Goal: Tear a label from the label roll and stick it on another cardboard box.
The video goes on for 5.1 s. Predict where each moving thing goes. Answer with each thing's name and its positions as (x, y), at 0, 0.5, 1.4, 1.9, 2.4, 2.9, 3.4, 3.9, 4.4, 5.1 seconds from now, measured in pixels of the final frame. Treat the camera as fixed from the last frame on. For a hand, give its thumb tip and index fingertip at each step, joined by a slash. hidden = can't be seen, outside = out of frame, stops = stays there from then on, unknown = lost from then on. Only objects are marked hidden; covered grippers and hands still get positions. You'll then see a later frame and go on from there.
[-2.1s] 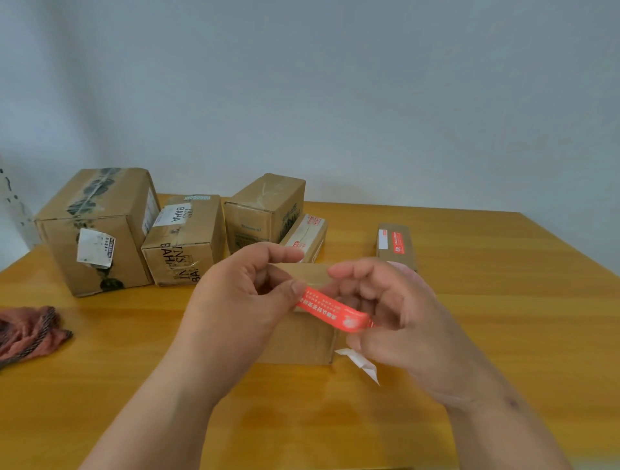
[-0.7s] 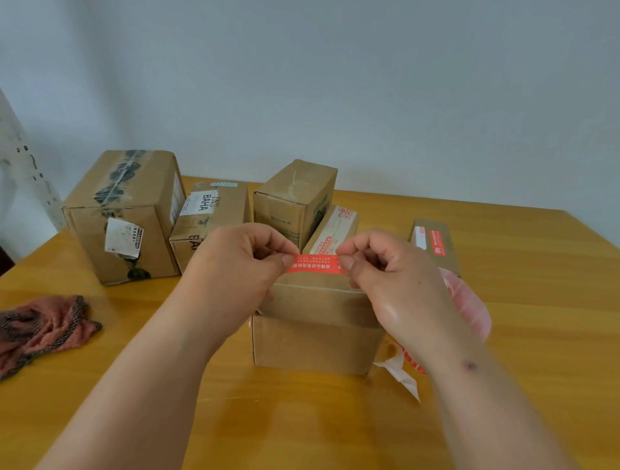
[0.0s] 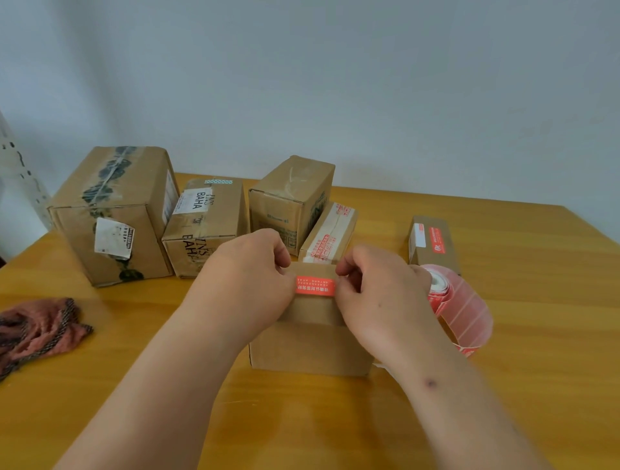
small cardboard box with white shipping label: (311, 322) (311, 322) (311, 322) (311, 322) (313, 317) (308, 261) (311, 247) (303, 302) (285, 302) (285, 302)
red sticker label: (315, 286) (314, 288) (320, 290) (319, 290) (318, 290) (312, 303) hidden hidden hidden hidden
roll of red labels: (449, 300) (449, 300) (449, 300) (449, 300) (449, 300) (449, 300) (449, 300) (449, 300) (438, 315) (442, 308)
left hand: (295, 267)/(294, 260) (295, 270)/(296, 263) (295, 264)/(293, 246) (284, 268)/(292, 245) (264, 272)/(266, 240) (221, 233)/(237, 256) (239, 278)/(253, 239) (262, 272)/(253, 257) (353, 284)/(361, 270) (412, 310)/(422, 282)
right hand: (335, 269)/(333, 266) (335, 270)/(331, 268) (351, 268)/(349, 259) (346, 267)/(348, 263) (353, 273)/(356, 259) (378, 237)/(385, 216) (359, 297)/(376, 222) (366, 283)/(371, 237) (452, 338)/(444, 318) (446, 333)/(451, 340)

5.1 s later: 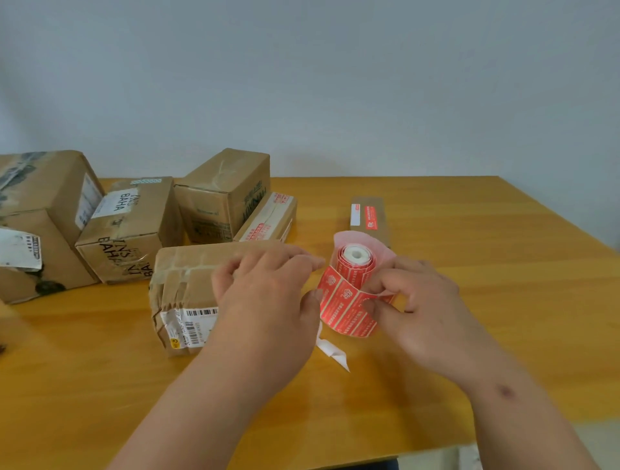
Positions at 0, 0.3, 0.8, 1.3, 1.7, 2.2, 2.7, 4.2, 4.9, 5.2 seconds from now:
roll of red labels: (354, 278) (358, 273) (355, 272) (354, 270) (354, 270) (356, 267) (359, 265) (357, 257) (358, 254) (354, 247)
left hand: (319, 283)/(329, 255) (342, 274)/(352, 275) (347, 277)/(343, 295) (340, 287)/(339, 309) (340, 282)/(340, 304) (354, 273)/(359, 291) (370, 260)/(371, 267) (359, 265)/(349, 285) (353, 260)/(348, 266) (359, 255)/(355, 266)
right hand: (360, 301)/(359, 307) (381, 308)/(366, 293) (349, 300)/(357, 308) (348, 307)/(364, 315) (349, 303)/(364, 314) (344, 310)/(362, 310) (342, 314)/(360, 306) (332, 294)/(349, 303) (332, 289)/(362, 308) (328, 311)/(342, 286)

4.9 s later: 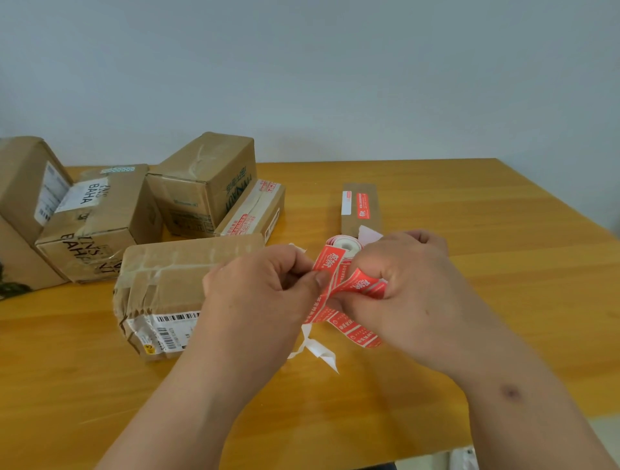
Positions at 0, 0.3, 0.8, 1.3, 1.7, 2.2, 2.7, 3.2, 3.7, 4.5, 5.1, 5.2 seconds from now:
red sticker label: (325, 276) (334, 272) (328, 270) (323, 270) (310, 261) (296, 249) (303, 258) (296, 257) (296, 254) (223, 240) (275, 265) (274, 273)
white strip of backing paper: hidden hidden hidden hidden hidden hidden hidden hidden hidden (326, 260) (288, 328) (288, 328)
left hand: (339, 260)/(335, 266) (346, 255)/(342, 267) (338, 250)/(328, 275) (327, 260)/(319, 281) (313, 247)/(309, 271) (306, 246)/(302, 257) (315, 257)/(307, 252) (311, 260)/(286, 264) (291, 272)/(291, 295) (205, 248)/(210, 278) (237, 271)/(240, 293) (244, 272)/(246, 291)
right hand: (317, 291)/(350, 313) (312, 317)/(329, 288) (313, 293)/(332, 298) (313, 299)/(330, 300) (316, 306)/(331, 306) (308, 286)/(329, 208) (317, 274)/(310, 279) (311, 276)/(306, 299) (287, 275)/(279, 295) (336, 281)/(335, 295) (310, 209)/(276, 258) (272, 244)/(269, 270)

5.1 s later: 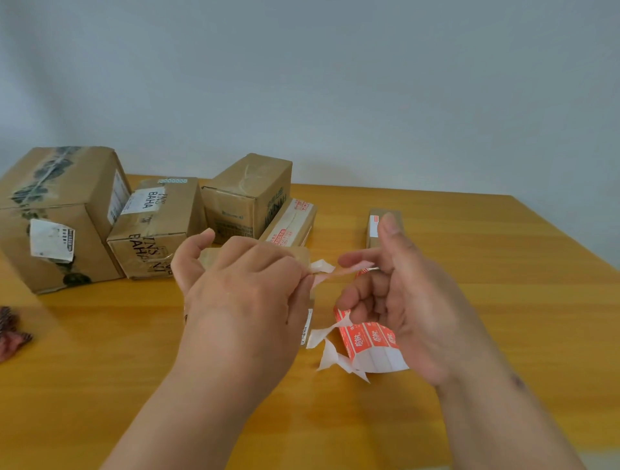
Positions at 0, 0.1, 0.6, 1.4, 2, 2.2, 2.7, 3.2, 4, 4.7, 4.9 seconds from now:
small cardboard box with white shipping label: (295, 259) (295, 259) (295, 259) (295, 259) (295, 259) (295, 259) (295, 259) (295, 259) (295, 259) (295, 259) (243, 293)
red sticker label: (337, 272) (336, 280) (315, 288) (256, 254) (251, 258) (253, 265) (252, 269) (254, 270) (259, 272) stops
left hand: (303, 275)/(302, 295) (309, 276)/(307, 294) (318, 265)/(334, 278) (241, 240)/(238, 244) (235, 244)/(239, 253) (240, 247)/(245, 253) (239, 252)/(240, 249) (240, 252)/(235, 247) (254, 256)/(238, 228) (230, 252)/(227, 224) (204, 251)/(196, 222)
right hand: (379, 227)/(333, 267) (341, 254)/(329, 277) (326, 287)/(314, 264) (266, 244)/(263, 251) (269, 244)/(256, 244) (267, 251)/(261, 240) (263, 253)/(266, 242) (264, 250)/(278, 241) (266, 260)/(282, 241) (275, 259)/(285, 245) (293, 248)/(298, 233)

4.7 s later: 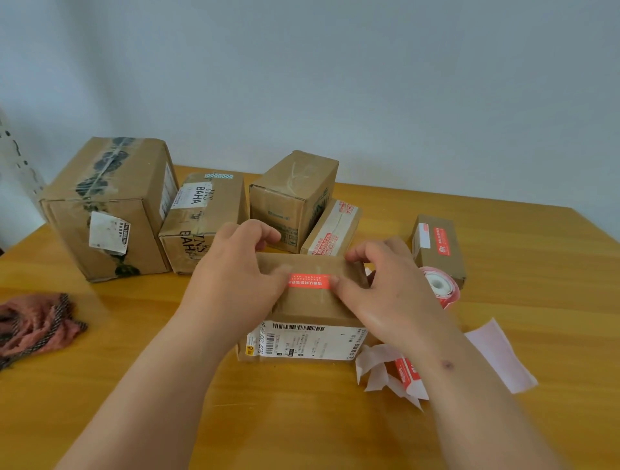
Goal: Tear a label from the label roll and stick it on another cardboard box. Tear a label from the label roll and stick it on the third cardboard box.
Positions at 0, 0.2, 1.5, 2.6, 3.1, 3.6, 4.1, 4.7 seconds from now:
small cardboard box with white shipping label: (306, 308) (306, 309) (308, 291) (411, 208) (410, 218) stops
red sticker label: hidden hidden (316, 288) (441, 194) (447, 195) hidden hidden hidden
roll of red labels: (439, 289) (439, 289) (439, 289) (439, 289) (439, 289) (437, 298) (450, 294) (450, 298)
left hand: (284, 259)/(283, 230) (257, 256)/(251, 225) (254, 282)/(250, 284) (396, 223)/(399, 202) (383, 268)/(389, 251) (417, 337)/(402, 299) (409, 319)/(417, 318) (406, 310)/(415, 297)
right hand: (330, 270)/(341, 255) (350, 259)/(353, 242) (374, 294)/(371, 282) (410, 224)/(413, 208) (457, 263)/(450, 254) (431, 341)/(439, 335) (464, 321)/(464, 322) (445, 343)/(449, 353)

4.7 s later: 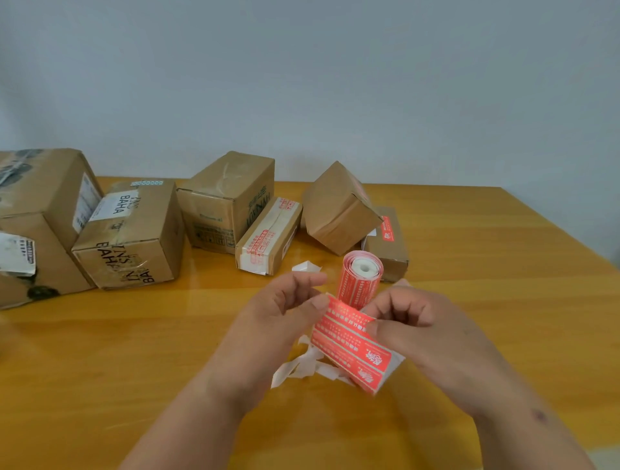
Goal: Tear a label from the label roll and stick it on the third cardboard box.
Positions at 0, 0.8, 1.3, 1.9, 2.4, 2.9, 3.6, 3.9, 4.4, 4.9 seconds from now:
left hand: (324, 296)/(333, 282) (338, 283)/(334, 276) (342, 291)/(338, 312) (337, 297)/(337, 325) (337, 301)/(337, 330) (342, 305)/(339, 334) (336, 293)/(336, 324) (334, 289)/(346, 320) (338, 297)/(342, 326) (335, 297)/(343, 316)
right hand: (358, 322)/(362, 330) (357, 289)/(364, 307) (332, 305)/(349, 325) (339, 316)/(364, 334) (346, 321)/(367, 335) (345, 323)/(368, 339) (331, 321)/(341, 326) (333, 329)/(356, 335) (332, 331)/(366, 339) (335, 329)/(369, 331)

